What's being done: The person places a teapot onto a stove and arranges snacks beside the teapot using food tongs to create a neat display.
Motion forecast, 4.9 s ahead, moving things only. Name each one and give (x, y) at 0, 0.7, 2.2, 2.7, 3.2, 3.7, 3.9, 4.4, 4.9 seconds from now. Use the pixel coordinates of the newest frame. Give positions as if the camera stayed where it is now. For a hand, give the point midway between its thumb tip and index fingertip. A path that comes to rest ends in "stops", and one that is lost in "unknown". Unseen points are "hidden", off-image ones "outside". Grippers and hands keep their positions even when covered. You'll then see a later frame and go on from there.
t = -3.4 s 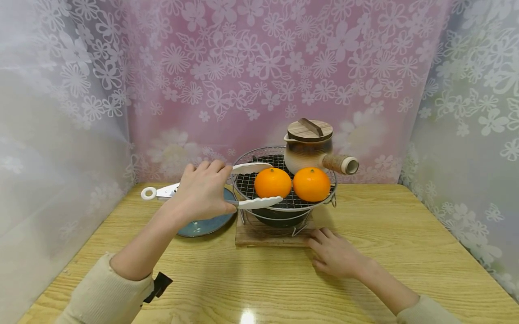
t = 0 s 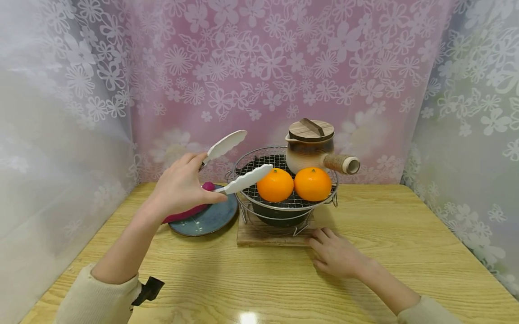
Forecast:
white-tipped metal food tongs: (232, 188) (221, 184) (206, 187) (201, 190) (199, 194) (196, 202) (195, 207) (197, 213) (196, 215)
left hand: (223, 175) (212, 175) (196, 180) (191, 187) (189, 192) (186, 200) (186, 205) (188, 211) (187, 215)

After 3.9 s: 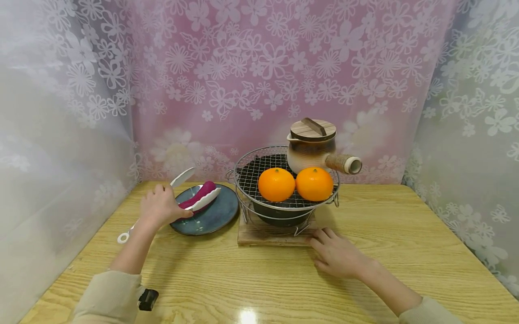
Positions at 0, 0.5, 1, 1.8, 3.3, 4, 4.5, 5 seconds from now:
white-tipped metal food tongs: (196, 206) (197, 212) (197, 214) (193, 219) (189, 224) (189, 222) stops
left hand: (187, 205) (189, 210) (188, 214) (184, 218) stops

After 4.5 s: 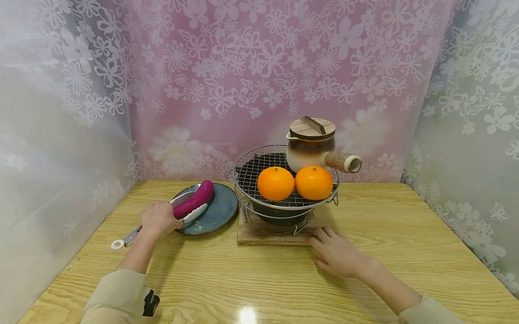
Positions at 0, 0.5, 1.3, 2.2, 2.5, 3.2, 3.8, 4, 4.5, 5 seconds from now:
white-tipped metal food tongs: (187, 220) (186, 219) (184, 216) (183, 205) (184, 200) (187, 191) (190, 182) (190, 179) (195, 172) (201, 168)
purple sweet potato: (188, 205) (188, 205) (187, 202) (186, 191) (187, 186) (191, 177) (195, 169) (195, 166) (200, 159) (207, 155)
left hand: (182, 221) (182, 220) (179, 218) (176, 208) (177, 204) (180, 195) (182, 187) (183, 184) (188, 179) (192, 173)

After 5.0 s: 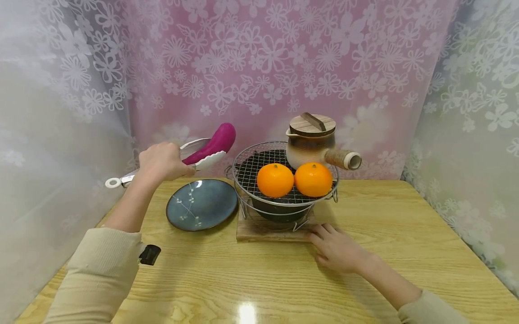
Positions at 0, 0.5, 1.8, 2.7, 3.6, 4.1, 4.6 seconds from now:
white-tipped metal food tongs: (200, 165) (206, 163) (231, 159) (244, 157) (257, 155) (262, 154) (264, 151)
purple sweet potato: (206, 152) (212, 150) (236, 149) (249, 147) (259, 146) (263, 145) (264, 144)
left hand: (191, 170) (198, 168) (221, 162) (238, 161) (249, 156) (255, 154) (259, 153)

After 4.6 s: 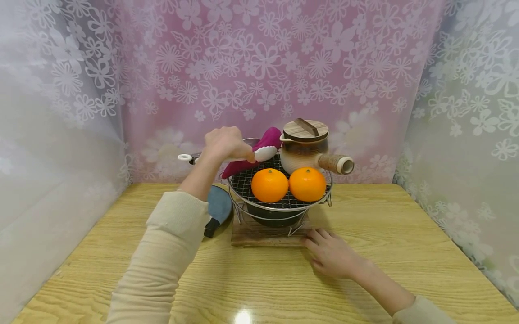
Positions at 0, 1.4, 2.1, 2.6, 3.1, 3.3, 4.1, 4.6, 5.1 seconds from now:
white-tipped metal food tongs: (258, 156) (263, 160) (260, 159) (251, 153) (238, 151) (231, 152) (204, 160) (195, 171) (192, 182)
purple sweet potato: (259, 148) (260, 153) (258, 159) stops
left hand: (253, 157) (259, 161) (255, 160) (245, 156) (230, 157) (223, 157) (199, 159) (192, 169) (188, 179)

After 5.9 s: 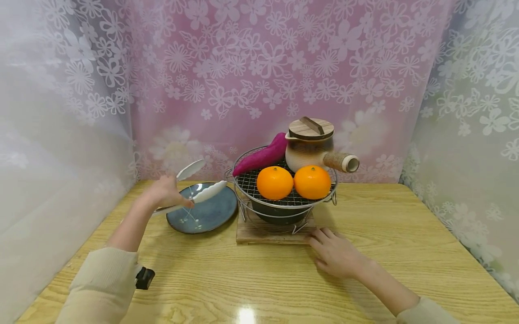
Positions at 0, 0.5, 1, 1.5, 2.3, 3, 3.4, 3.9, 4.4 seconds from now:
white-tipped metal food tongs: (197, 198) (198, 209) (198, 220) (201, 230) (211, 249) (213, 262) (214, 266) (213, 269) (211, 271)
left hand: (191, 191) (193, 200) (194, 210) (198, 217) (209, 235) (213, 245) (212, 249) stops

